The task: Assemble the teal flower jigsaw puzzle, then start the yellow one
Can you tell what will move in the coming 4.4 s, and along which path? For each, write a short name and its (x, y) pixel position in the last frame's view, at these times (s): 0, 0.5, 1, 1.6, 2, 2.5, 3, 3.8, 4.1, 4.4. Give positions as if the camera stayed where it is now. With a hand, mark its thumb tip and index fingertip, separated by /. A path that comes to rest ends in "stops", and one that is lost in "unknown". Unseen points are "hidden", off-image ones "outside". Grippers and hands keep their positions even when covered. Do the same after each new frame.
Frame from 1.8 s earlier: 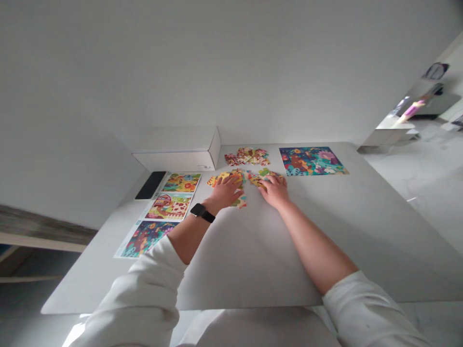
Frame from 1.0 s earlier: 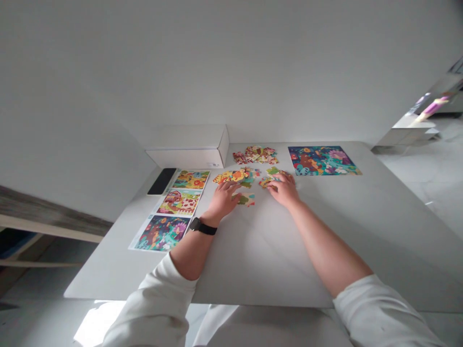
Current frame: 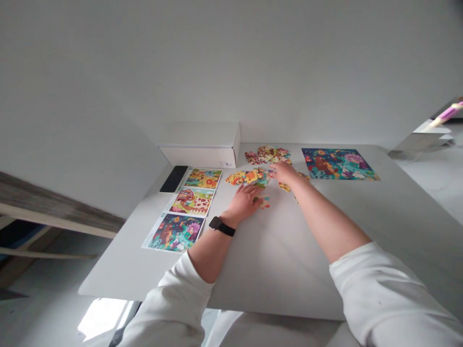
pink and teal edge puzzle piece: (271, 173) (275, 170) (290, 175) (288, 180) (288, 178) (299, 177) (298, 192) hidden hidden hidden
orange puzzle piece: hidden hidden hidden hidden hidden hidden (253, 176) (252, 176) (266, 186) (269, 186)
left hand: (261, 200)/(265, 191) (264, 200)/(269, 192) (254, 193)/(259, 186) (256, 194)/(262, 188) (257, 196)/(263, 190) (257, 196)/(262, 189) (261, 200)/(261, 197) (255, 192)/(254, 180) (263, 199)/(265, 189) (254, 189)/(250, 180)
right hand: (271, 174)/(267, 169) (277, 173)/(281, 169) (289, 179)/(292, 173) (282, 184)/(285, 180) (285, 178)/(288, 177) (294, 178)/(299, 175) (298, 193)/(297, 189) (279, 190)/(274, 184) (272, 191)/(268, 183) (268, 191)/(267, 184)

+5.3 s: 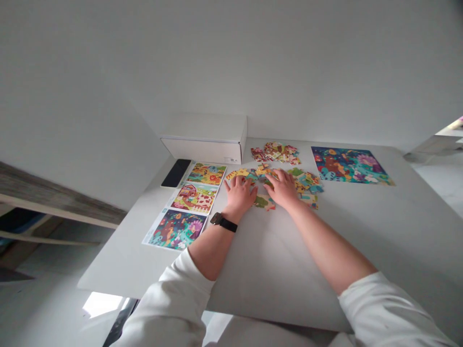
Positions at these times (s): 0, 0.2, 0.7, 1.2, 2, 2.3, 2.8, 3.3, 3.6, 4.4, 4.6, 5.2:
pink and teal edge puzzle piece: (307, 199) (307, 199) (307, 199) (307, 199) (307, 199) (307, 199) (307, 199) (313, 205) (319, 212) (283, 205) (283, 201) (278, 206)
left hand: (255, 188)/(254, 180) (254, 188)/(252, 180) (258, 188)/(255, 181) (257, 189)/(251, 180) (263, 193)/(268, 186) (280, 204)/(286, 196) (303, 203)/(305, 191) (309, 211)/(310, 198) (310, 219)/(316, 210) (277, 202)/(274, 190) (257, 196)/(260, 189) (267, 213)/(271, 205)
right hand: (266, 185)/(265, 176) (270, 183)/(270, 180) (264, 182)/(264, 172) (268, 181)/(266, 174) (315, 193)/(311, 185) (312, 193)/(310, 184) (324, 194)/(317, 185) (321, 194)/(312, 186) (328, 189)/(317, 183) (290, 211)/(285, 203) (291, 209)/(286, 201) (288, 210)/(282, 204)

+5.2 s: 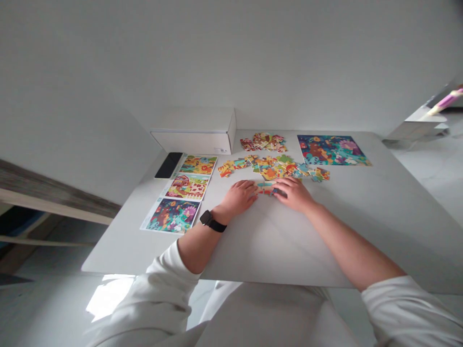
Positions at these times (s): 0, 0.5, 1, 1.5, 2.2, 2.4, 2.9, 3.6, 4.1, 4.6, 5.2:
left hand: (256, 196)/(259, 190) (259, 203)/(263, 192) (255, 201)/(258, 191) (253, 199)/(258, 193) (252, 198)/(257, 193) (248, 195)/(253, 186) (252, 193)/(254, 184) (269, 186)/(270, 178) (248, 179)/(248, 174) (257, 177)/(255, 166) (258, 178)/(263, 172)
right hand: (275, 193)/(270, 188) (275, 197)/(269, 192) (287, 183)/(281, 178) (329, 171)/(324, 165) (307, 179)/(296, 174) (309, 179)/(299, 173) (289, 181)/(286, 175) (288, 184)/(287, 175) (289, 180)/(289, 172) (289, 179)/(289, 171) (293, 177)/(292, 168)

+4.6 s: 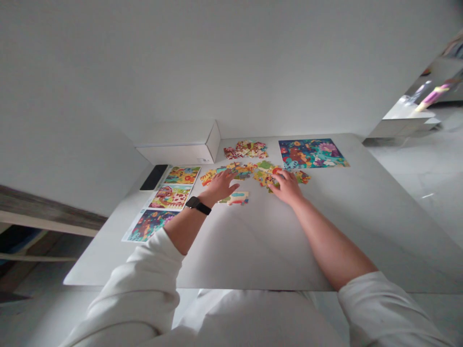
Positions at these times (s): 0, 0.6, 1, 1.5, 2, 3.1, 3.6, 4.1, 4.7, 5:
blue and cream edge puzzle piece: hidden hidden (282, 177) (282, 177) (284, 181) (285, 182) (247, 194) (242, 194) (244, 199) (246, 200)
left hand: (237, 185)/(237, 174) (240, 185)/(245, 179) (235, 187)/(241, 182) (230, 184)/(235, 176) (228, 192)/(232, 189) (228, 194)/(232, 186) (243, 197)/(235, 191) (240, 193)/(231, 191) (242, 194)/(233, 192) (243, 197)/(235, 193)
right hand: (270, 184)/(269, 176) (273, 182)/(272, 173) (281, 179)/(281, 171) (289, 181)/(285, 173) (288, 183)/(282, 176) (285, 179)/(292, 178) (252, 195)/(254, 185) (268, 191)/(263, 191) (250, 206)/(244, 198) (254, 204)/(245, 200)

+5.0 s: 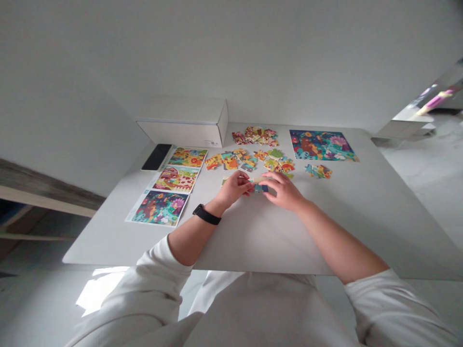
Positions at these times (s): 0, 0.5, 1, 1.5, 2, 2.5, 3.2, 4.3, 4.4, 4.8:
left hand: (257, 183)/(246, 179) (249, 190)/(253, 183) (254, 199)/(257, 186) (258, 197)/(258, 184) (257, 191)/(258, 179) (254, 191)/(256, 180) stops
right hand: (266, 192)/(257, 187) (270, 191)/(264, 186) (269, 192)/(263, 187) (269, 188)/(263, 184) (276, 178)/(268, 171) (285, 179)/(285, 171) (312, 170)/(307, 163) (329, 179)/(325, 171) (328, 179)/(323, 171) (315, 176)/(309, 165)

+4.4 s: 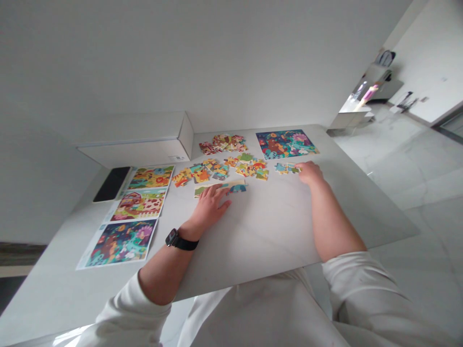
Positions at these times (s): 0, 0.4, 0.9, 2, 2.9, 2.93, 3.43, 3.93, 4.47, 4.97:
teal and green edge puzzle piece: (294, 170) (286, 169) (282, 171) (252, 185) (252, 185) (252, 185) (252, 185) (255, 185) (263, 186) (278, 186)
left hand: (227, 201)/(230, 190) (227, 201)/(230, 190) (228, 200)/(230, 189) (234, 204)/(238, 194) stops
right hand: (298, 174)/(293, 167) (285, 173)/(279, 164) (283, 168)/(278, 160) (254, 181)/(251, 176) (253, 190)/(247, 186) (253, 190)/(247, 186) (253, 191)/(247, 186) (257, 190)/(249, 178) (263, 182)/(259, 178) (281, 183)/(279, 177)

